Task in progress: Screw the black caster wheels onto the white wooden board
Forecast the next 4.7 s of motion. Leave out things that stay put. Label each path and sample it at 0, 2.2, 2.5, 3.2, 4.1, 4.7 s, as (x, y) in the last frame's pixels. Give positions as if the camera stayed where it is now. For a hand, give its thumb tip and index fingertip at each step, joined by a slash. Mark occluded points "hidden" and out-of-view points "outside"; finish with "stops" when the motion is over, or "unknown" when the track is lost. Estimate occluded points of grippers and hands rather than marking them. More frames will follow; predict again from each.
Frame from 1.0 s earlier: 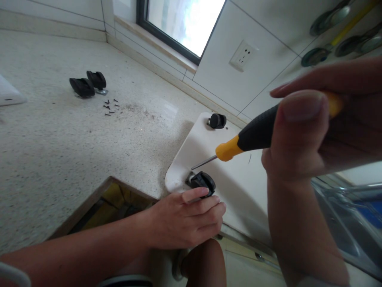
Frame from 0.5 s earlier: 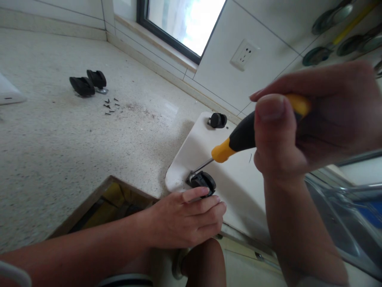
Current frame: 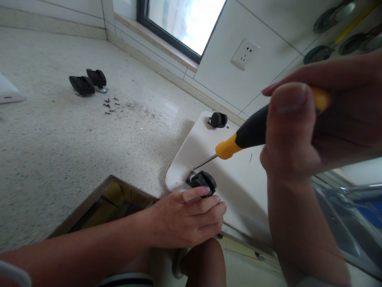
yellow and black screwdriver: hidden hidden outside (321, 235) (289, 186) (276, 163)
white wooden board: (242, 179) (242, 179) (242, 179) (252, 184) (211, 156) (211, 156)
black caster wheel: (82, 86) (82, 86) (82, 86) (82, 86) (79, 85) (96, 66)
left hand: (210, 221)/(217, 219) (203, 216)/(220, 211) (203, 220)/(231, 229) (206, 180)/(197, 142) (103, 92)/(105, 90) (136, 73)/(119, 40)

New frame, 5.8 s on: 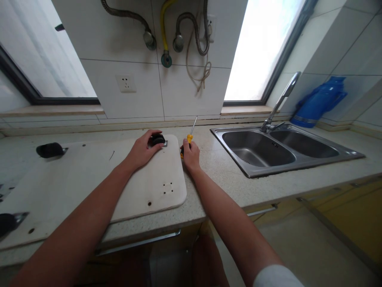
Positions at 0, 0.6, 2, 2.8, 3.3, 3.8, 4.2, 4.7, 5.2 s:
yellow and black screwdriver: (189, 139) (189, 139) (189, 139) (189, 139) (191, 139) (194, 140) (196, 139) (190, 137) (179, 140)
small dark screw: hidden hidden hidden hidden hidden hidden outside (120, 133) (144, 135)
left hand: (164, 143)/(162, 133) (166, 145)/(163, 135) (165, 146)/(162, 134) (167, 147)/(162, 133) (125, 131)/(118, 117) outside outside (117, 135)/(118, 131) (144, 135)/(140, 133)
right hand: (185, 137)/(182, 148) (185, 138)/(182, 148) (184, 138)/(181, 148) (183, 138)/(182, 148) (184, 138)/(184, 148) (188, 138)/(187, 147) (189, 139)/(189, 145) (182, 139)/(186, 139) (180, 143)/(178, 140)

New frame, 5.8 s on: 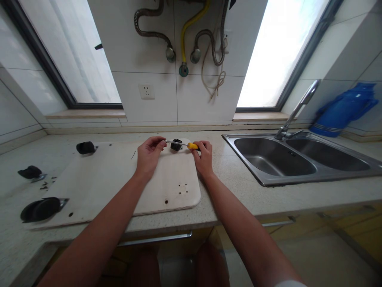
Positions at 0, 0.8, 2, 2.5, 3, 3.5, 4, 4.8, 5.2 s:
yellow and black screwdriver: (192, 146) (203, 139) (195, 107) (190, 109) (187, 110) (186, 110) (184, 112) (183, 116) (183, 116)
small dark screw: (166, 141) (195, 112) (187, 137) (187, 143) (185, 145) (184, 145) (187, 143) stops
left hand: (167, 142)/(164, 139) (186, 143)/(181, 131) (180, 147)/(176, 139) stops
right hand: (193, 148)/(191, 145) (200, 142)/(204, 141) (188, 96)/(193, 102) (185, 98)/(188, 103) (179, 100)/(186, 103) (179, 102)/(182, 103) (176, 109)/(177, 98) (179, 106)/(172, 100) (180, 105)/(171, 102)

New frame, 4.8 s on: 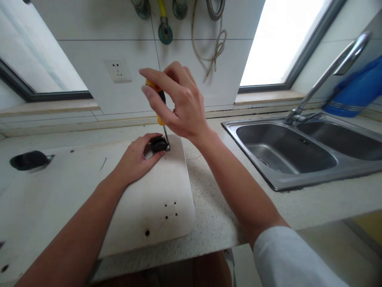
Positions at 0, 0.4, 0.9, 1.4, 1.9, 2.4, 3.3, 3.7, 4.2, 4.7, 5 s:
yellow and black screwdriver: (159, 106) (157, 106) (160, 105) (157, 106) (160, 109) (159, 107) (158, 109) (207, 94) (225, 167) (220, 162) (222, 163)
left hand: (163, 151)/(162, 136) (163, 151)/(162, 136) (163, 152)/(161, 137) (163, 151)/(161, 136) (162, 151)/(161, 137) (163, 151)/(161, 136) (162, 151)/(161, 137) (162, 150)/(162, 139) (161, 154)/(153, 132) outside outside
right hand: (144, 86)/(135, 77) (146, 85)/(133, 81) (140, 89)/(130, 80) (137, 89)/(133, 76) (139, 92)/(135, 74) (145, 96)/(134, 76) (142, 106)/(134, 79) (187, 74)/(212, 81) (231, 167)/(236, 169) (230, 160)/(234, 158) (232, 160)/(235, 156)

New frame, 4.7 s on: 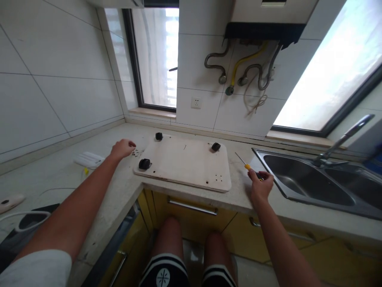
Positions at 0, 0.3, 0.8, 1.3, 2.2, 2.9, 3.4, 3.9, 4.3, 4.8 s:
yellow and black screwdriver: (249, 168) (250, 169) (251, 169) (248, 223) (263, 249) (241, 144) (233, 154) (232, 153) (231, 154) (239, 141)
small dark screw: hidden hidden (142, 147) (213, 178) (227, 193) (222, 125) (216, 138) (217, 140) (216, 139) (221, 123)
left hand: (140, 147)/(139, 147) (138, 158)/(137, 158) (147, 145)/(141, 148) (219, 175)/(209, 167) (237, 200)/(223, 187) (226, 125)/(221, 125) (219, 136)/(214, 138) (219, 138)/(214, 137) (219, 138)/(214, 138) (222, 153)/(220, 143)
right hand: (256, 168)/(259, 169) (257, 167)/(260, 167) (259, 167)/(261, 167) (253, 232)/(268, 237) (268, 259)/(288, 269) (245, 142)/(248, 147) (237, 150)/(238, 156) (235, 150)/(238, 154) (233, 151)/(237, 155) (244, 139)/(248, 143)

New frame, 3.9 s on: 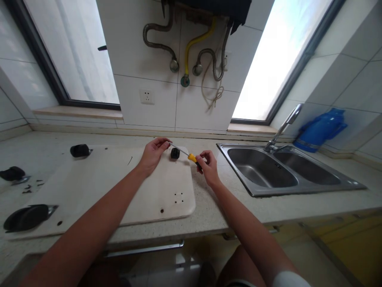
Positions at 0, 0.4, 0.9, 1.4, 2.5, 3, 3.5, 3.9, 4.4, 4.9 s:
yellow and black screwdriver: (193, 158) (192, 159) (199, 142) (207, 123) (194, 134) (189, 137) (186, 136) (186, 138) (185, 136) (187, 139)
small dark screw: (171, 144) (170, 143) (173, 122) (189, 143) (182, 155) stops
left hand: (173, 143)/(169, 141) (172, 143)/(169, 142) (180, 160)/(178, 147) (175, 157)/(176, 147) (176, 159)/(176, 148) (176, 159)/(176, 149) (176, 159)/(176, 148) (176, 159)/(176, 149) (176, 159)/(176, 149) (174, 157)/(176, 147)
right hand: (196, 155)/(201, 157) (194, 156)/(200, 159) (203, 139)/(209, 144) (203, 114)/(211, 109) (186, 127)/(193, 122) (184, 131)/(185, 123) (189, 129)/(183, 119) (187, 130)/(182, 122) (187, 131)/(179, 121) (185, 130)/(184, 123)

